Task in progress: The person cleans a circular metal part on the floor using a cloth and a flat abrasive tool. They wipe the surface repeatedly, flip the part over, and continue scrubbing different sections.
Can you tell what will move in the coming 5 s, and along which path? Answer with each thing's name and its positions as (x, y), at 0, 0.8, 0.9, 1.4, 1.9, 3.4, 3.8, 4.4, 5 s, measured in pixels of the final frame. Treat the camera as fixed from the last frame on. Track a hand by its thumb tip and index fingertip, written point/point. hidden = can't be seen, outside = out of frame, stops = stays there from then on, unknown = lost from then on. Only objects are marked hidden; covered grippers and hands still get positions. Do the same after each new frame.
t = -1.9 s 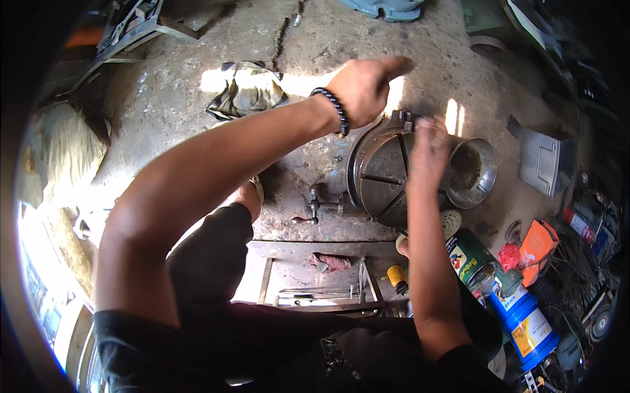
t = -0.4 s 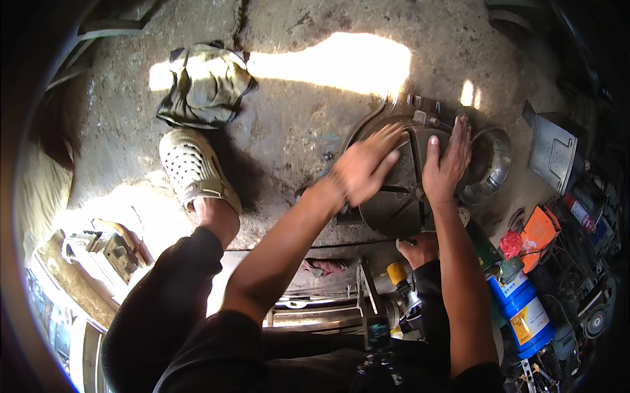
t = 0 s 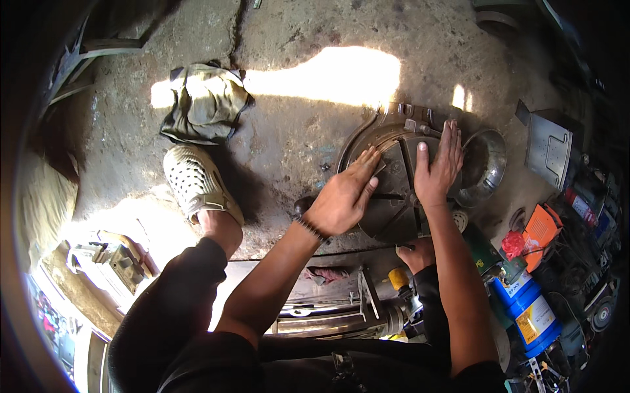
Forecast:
dark sandpaper sheet: (375, 165) (384, 147) (376, 157) (384, 148) hidden (370, 166) (384, 150) stops
left hand: (377, 177)/(377, 150) (387, 158)/(387, 135) (379, 167)/(379, 142) (378, 169)/(377, 140) (388, 187)/(373, 146) (391, 199)/(379, 148) (395, 187)/(385, 140) (398, 189)/(386, 141) (399, 179)/(390, 135)

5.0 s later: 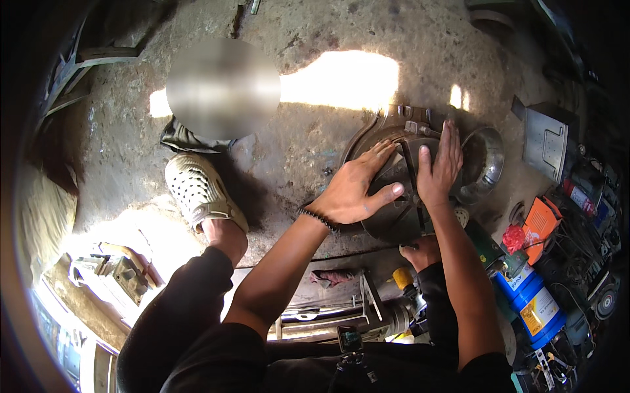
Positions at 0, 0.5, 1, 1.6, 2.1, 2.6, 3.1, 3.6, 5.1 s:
dark sandpaper sheet: (391, 157) (400, 142) (377, 151) (389, 149) (402, 147) (381, 147) (412, 131) (409, 134) (398, 146)
left hand: (404, 182)/(393, 139) (418, 168)/(398, 131) (382, 168)/(374, 139) (399, 181)/(387, 143) (412, 174)/(400, 136) (384, 161)/(383, 136) (415, 161)/(405, 130) (413, 163)/(404, 132) (404, 188)/(390, 142)

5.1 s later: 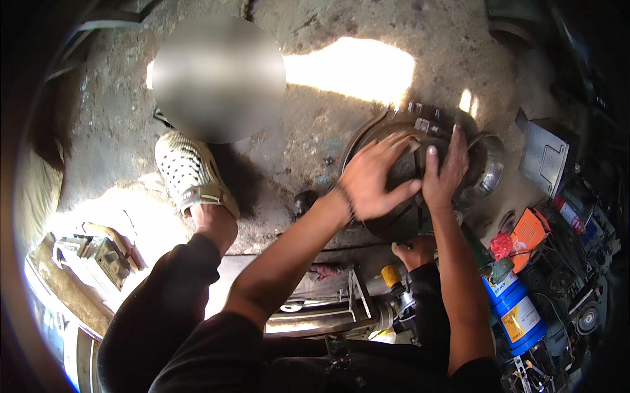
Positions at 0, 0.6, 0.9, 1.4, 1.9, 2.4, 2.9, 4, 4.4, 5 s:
dark sandpaper sheet: (411, 145) (384, 171) (376, 186) (389, 156) (378, 169) (370, 201) (361, 203) (372, 199) (382, 185) (401, 150)
left hand: (413, 188)/(401, 140) (400, 207)/(383, 152) (391, 222)/(375, 162) (397, 210)/(382, 151) (392, 220)/(374, 162) (367, 220)/(365, 177) (354, 227)/(361, 196) (371, 220)/(370, 188) (381, 210)/(378, 175) (408, 212)/(395, 150)

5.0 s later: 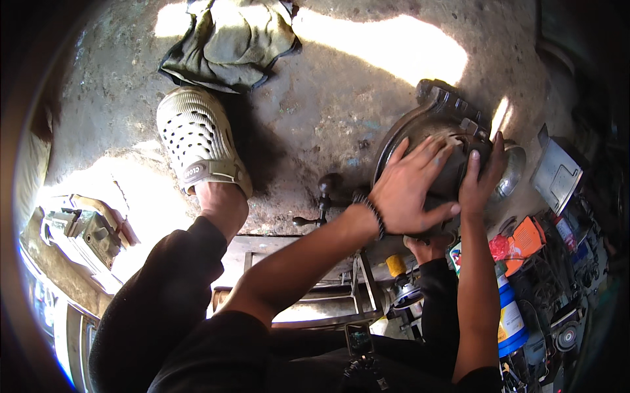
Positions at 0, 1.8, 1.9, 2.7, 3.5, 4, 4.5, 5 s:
dark sandpaper sheet: (448, 148) (402, 195) (403, 193) (407, 184) (402, 179) (401, 178) (415, 179) (413, 179)
left hand: (444, 214)/(441, 147) (392, 217)/(405, 184) (392, 215)/(404, 181) (395, 207)/(409, 165) (394, 205)/(406, 164) (393, 199)/(406, 162) (420, 216)/(413, 161) (395, 208)/(412, 167)

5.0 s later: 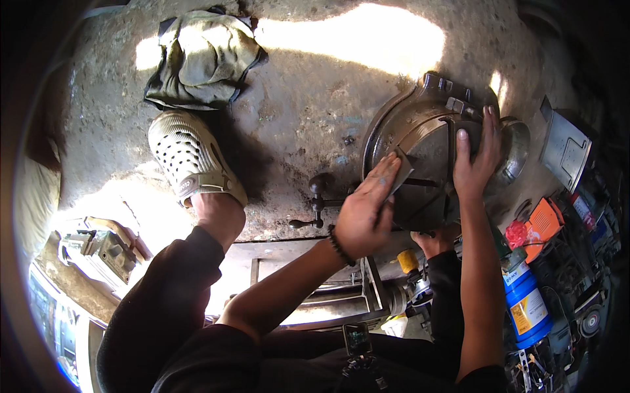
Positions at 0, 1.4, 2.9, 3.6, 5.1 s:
dark sandpaper sheet: (399, 170) (401, 163) (453, 122) (360, 165) (107, 88)
dirty gray-green cloth: (205, 60) (205, 60) (205, 60) (205, 60) (441, 103)
left hand: (385, 203)/(395, 158) (397, 193)/(394, 156) (452, 139)/(449, 112) (361, 172)/(367, 150) (89, 106)/(87, 98)
right hand: (458, 130)/(486, 108) (454, 131)/(482, 110) (458, 131)/(490, 109) (451, 122)/(487, 103) (471, 131)/(450, 101)

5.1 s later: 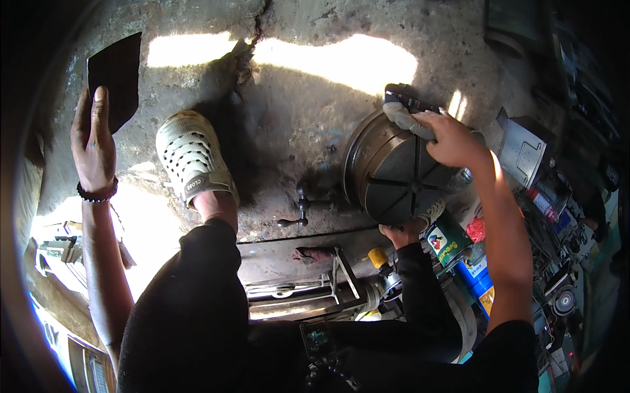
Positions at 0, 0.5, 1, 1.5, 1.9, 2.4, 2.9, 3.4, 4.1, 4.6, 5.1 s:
dark sandpaper sheet: (114, 82) (119, 72) (115, 76) (137, 56) (149, 51) (146, 62) (132, 66) (350, 88) (405, 127) (409, 127) (412, 129)
dirty gray-green cloth: (408, 117) (361, 193) (432, 106) (412, 117) (361, 173) (389, 117) (458, 99) (485, 134) (452, 121) stops
left hand: (97, 96)/(89, 89) (102, 92)/(97, 74) (91, 105)/(90, 82) (112, 87)/(116, 65) (119, 84)/(123, 58) (122, 90)/(121, 65) (107, 96)/(105, 72) (336, 101)/(347, 89) (406, 135)/(397, 127) (413, 134)/(393, 127) (416, 137)/(394, 131)
right hand: (432, 139)/(415, 115) (349, 220)/(350, 215) (462, 127)/(446, 101) (410, 144)/(396, 130) (346, 213)/(345, 208) (430, 141)/(404, 120) (474, 122)/(463, 96) (479, 154)/(484, 139) (447, 135)/(453, 127) stops

